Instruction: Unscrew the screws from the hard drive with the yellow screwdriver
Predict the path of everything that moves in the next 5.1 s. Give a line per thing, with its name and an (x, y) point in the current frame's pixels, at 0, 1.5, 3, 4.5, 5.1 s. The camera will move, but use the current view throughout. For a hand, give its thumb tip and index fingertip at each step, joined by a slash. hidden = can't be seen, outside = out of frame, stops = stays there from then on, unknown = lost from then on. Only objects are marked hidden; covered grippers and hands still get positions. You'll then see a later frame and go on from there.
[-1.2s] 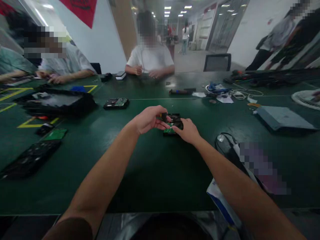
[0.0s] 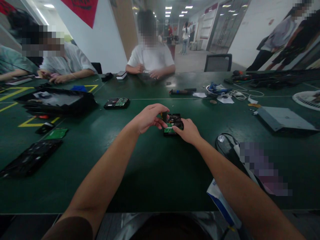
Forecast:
yellow and black screwdriver: (163, 117) (162, 114) (162, 116) (164, 109) (157, 103)
left hand: (168, 110)/(170, 111) (165, 108)/(168, 113) (167, 108)/(170, 113) (169, 114)/(168, 109) (164, 106)/(162, 101)
right hand: (174, 126)/(178, 122) (174, 126)/(178, 122) (175, 126)/(178, 121) (175, 126)/(178, 122) (180, 120)/(182, 117)

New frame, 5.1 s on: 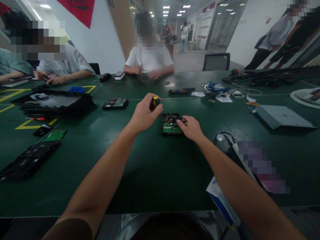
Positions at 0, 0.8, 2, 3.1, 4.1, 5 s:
yellow and black screwdriver: (155, 103) (159, 111) (161, 120) (159, 120) hidden hidden
left hand: (162, 106)/(160, 101) (163, 115)/(165, 114) (164, 124)/(165, 122) (160, 124)/(163, 123) (169, 131)/(164, 120) (162, 117)/(157, 124)
right hand: (179, 120)/(181, 117) (195, 119)/(195, 121) (173, 129)/(171, 128) (171, 129)/(170, 129) (180, 121)/(180, 119) (174, 122)/(178, 114)

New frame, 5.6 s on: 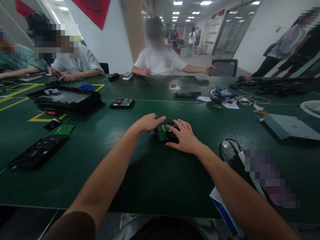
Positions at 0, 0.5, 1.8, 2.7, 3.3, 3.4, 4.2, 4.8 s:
yellow and black screwdriver: hidden (150, 108) (159, 106) stops
left hand: (167, 117)/(159, 121) (158, 112)/(154, 106) (163, 110)/(164, 100) (164, 110)/(165, 101) (163, 110)/(164, 100) (162, 110)/(163, 100) (161, 109)/(163, 98) (164, 111)/(168, 101)

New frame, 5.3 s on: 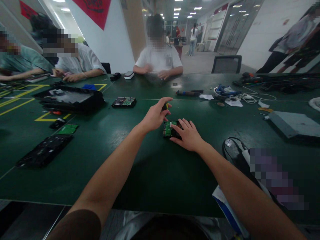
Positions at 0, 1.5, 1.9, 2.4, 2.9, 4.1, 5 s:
left hand: (168, 111)/(172, 100) (165, 103)/(169, 107) (167, 103)/(168, 106) (167, 103)/(166, 105) (168, 104)/(171, 107) (169, 105)/(172, 107) (165, 104)/(167, 106)

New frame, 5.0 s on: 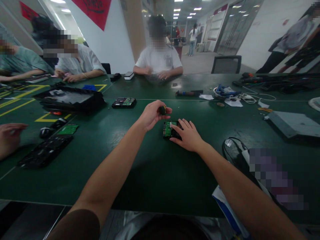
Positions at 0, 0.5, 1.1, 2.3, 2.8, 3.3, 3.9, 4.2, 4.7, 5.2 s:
left hand: (165, 104)/(167, 106) (168, 105)/(169, 106) (168, 104)/(169, 107) (170, 104)/(168, 107) (168, 104)/(168, 107) (169, 105)/(169, 108) (168, 104)/(167, 106) (167, 105)/(169, 108) (171, 107)/(171, 109) (169, 104)/(171, 108)

